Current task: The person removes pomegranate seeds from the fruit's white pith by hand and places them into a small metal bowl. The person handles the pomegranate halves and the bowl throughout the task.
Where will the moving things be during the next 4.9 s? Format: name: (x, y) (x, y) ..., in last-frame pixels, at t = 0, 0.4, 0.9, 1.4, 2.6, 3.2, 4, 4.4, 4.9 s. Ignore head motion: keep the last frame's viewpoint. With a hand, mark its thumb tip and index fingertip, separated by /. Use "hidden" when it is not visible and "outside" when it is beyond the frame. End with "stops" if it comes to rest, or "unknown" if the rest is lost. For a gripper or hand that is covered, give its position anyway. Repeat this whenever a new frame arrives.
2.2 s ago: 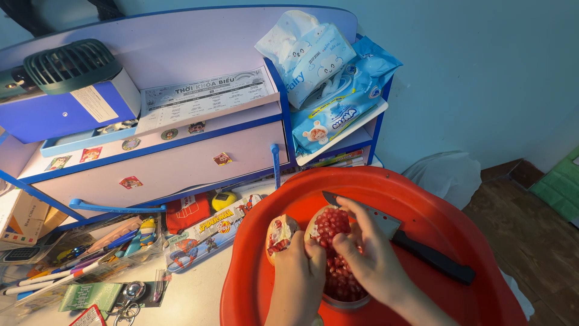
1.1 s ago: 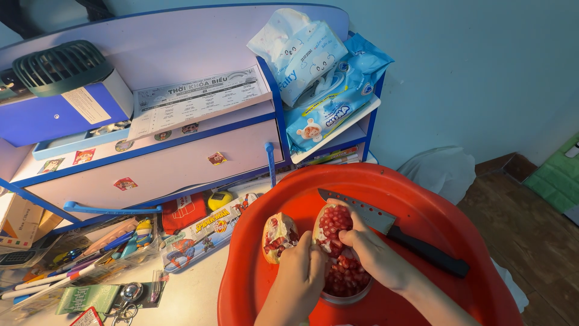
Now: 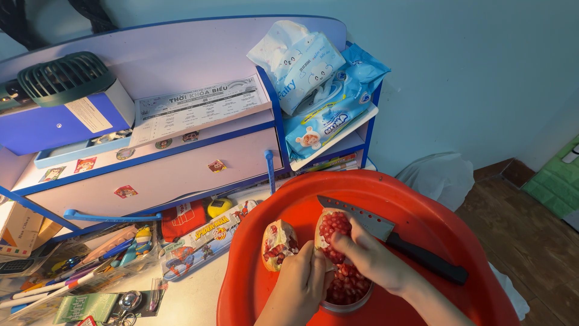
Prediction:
pomegranate piece with exposed red seeds: (332, 232) (333, 229) (336, 229) (336, 230) (336, 227) (355, 208) (353, 217) (353, 218) (349, 227)
left hand: (324, 256)/(324, 260) (319, 250)/(327, 260) (325, 250)/(324, 265) (327, 257)/(319, 265) (321, 245)/(315, 259) (341, 223)/(336, 240) (335, 231)/(332, 245) stops
right hand: (336, 235)/(328, 213) (327, 240)/(330, 206) (332, 239)/(327, 218) (329, 246)/(326, 216) (337, 249)/(334, 209) (373, 204)/(355, 201) (346, 234)/(341, 216) (350, 246)/(349, 208) (347, 244)/(339, 206)

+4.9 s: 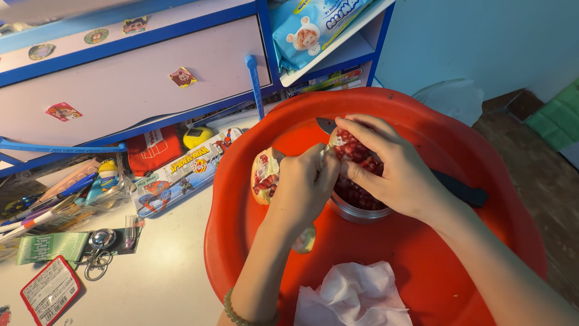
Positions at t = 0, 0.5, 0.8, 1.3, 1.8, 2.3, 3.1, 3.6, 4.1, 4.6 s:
pomegranate piece with exposed red seeds: (348, 148) (350, 150) (352, 148) (330, 137) (324, 133) stops
left hand: (332, 156)/(324, 171) (335, 167)/(326, 177) (334, 164)/(325, 175) (309, 150)/(312, 172) (304, 150)/(312, 167) (303, 148)/(308, 167) stops
right hand: (345, 166)/(338, 122) (347, 168)/(340, 131) (349, 168)/(340, 127) (384, 178)/(386, 171) (364, 190)/(366, 174) (370, 183)/(372, 164) (356, 183)/(354, 169) (358, 176)/(356, 161) (362, 186)/(358, 175) (356, 193)/(356, 182)

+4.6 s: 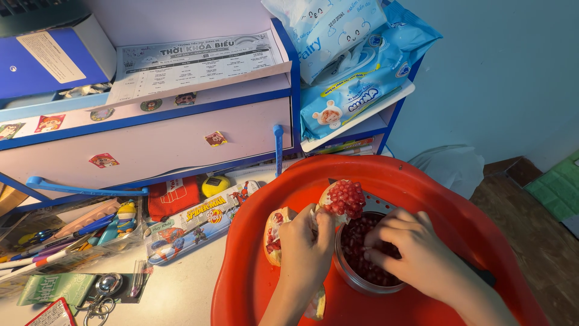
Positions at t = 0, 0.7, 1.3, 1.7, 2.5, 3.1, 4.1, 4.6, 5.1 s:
pomegranate piece with exposed red seeds: (341, 200) (342, 201) (342, 201) (342, 203) (357, 210) (376, 220) (370, 222) stops
left hand: (324, 210)/(325, 234) (326, 211)/(326, 233) (324, 212)/(325, 233) (325, 213)/(326, 232) (336, 217)/(341, 235) (356, 241)/(343, 247) stops
right hand: (370, 258)/(370, 246) (398, 244)/(385, 232) (386, 242)/(380, 226) (405, 217)/(403, 208) (526, 204)/(521, 201) (370, 239)/(380, 196) (367, 239)/(364, 205) (381, 235)/(369, 205) (384, 227)/(372, 205)

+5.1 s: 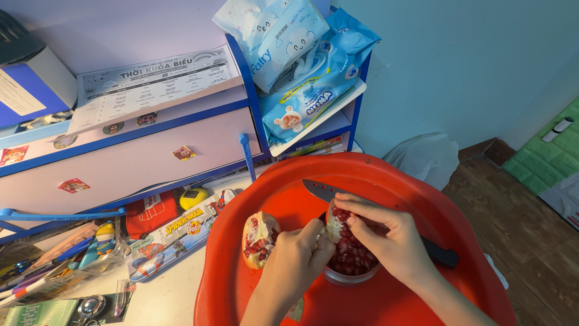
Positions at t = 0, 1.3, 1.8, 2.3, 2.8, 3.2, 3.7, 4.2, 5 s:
right hand: (352, 221)/(340, 202) (349, 221)/(340, 199) (340, 232)/(335, 203) (343, 225)/(340, 202) (346, 223)/(340, 201) (341, 219)/(336, 196) (336, 215)/(335, 212) (343, 219)/(333, 216) (339, 217)/(328, 212)

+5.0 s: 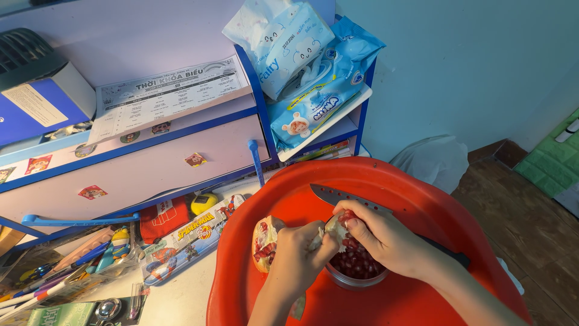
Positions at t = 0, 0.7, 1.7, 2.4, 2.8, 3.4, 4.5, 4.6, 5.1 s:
pomegranate piece with exposed red seeds: (338, 225) (341, 224) (340, 219) (337, 213) (336, 220) (334, 222) (337, 220) (338, 221) (340, 226)
left hand: (332, 235)/(317, 252) (330, 233)/(314, 248) (338, 224)/(327, 245) (326, 215)/(321, 241) (322, 218)/(326, 241) (322, 221)/(318, 245) (324, 228)/(326, 245) (327, 231)/(321, 245) (337, 246)/(320, 247)
right hand: (347, 221)/(336, 216) (342, 244)/(332, 202) (351, 212)/(337, 203) (357, 234)/(343, 187) (348, 246)/(336, 198) (350, 245)/(334, 196) (356, 228)/(339, 198) (355, 230)/(338, 201) (351, 230)/(331, 205)

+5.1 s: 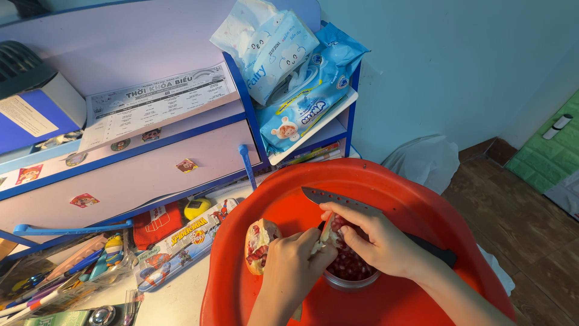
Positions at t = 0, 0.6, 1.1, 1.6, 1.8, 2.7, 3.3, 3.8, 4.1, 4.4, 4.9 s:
pomegranate piece with exposed red seeds: (333, 229) (337, 220) (328, 221) (337, 223) (336, 220) (343, 220) (337, 228) (349, 226) (349, 226) (347, 226) (341, 222)
left hand: (330, 249)/(313, 250) (335, 232)/(318, 238) (313, 215)/(321, 234) (331, 232)/(315, 245) (328, 230)/(313, 243) (335, 239)/(324, 244) (324, 229)/(319, 252) (334, 239)/(320, 252) (335, 234)/(319, 251) (334, 231)/(318, 246) (330, 229)/(315, 245)
right hand: (343, 232)/(323, 208) (344, 230)/(331, 200) (357, 214)/(343, 199) (349, 221)/(337, 210) (347, 219)/(338, 210) (338, 220)/(333, 217) (339, 221)/(338, 227) (334, 226)/(336, 228) (337, 230)/(336, 228) (344, 233)/(333, 221) (340, 221)/(332, 208)

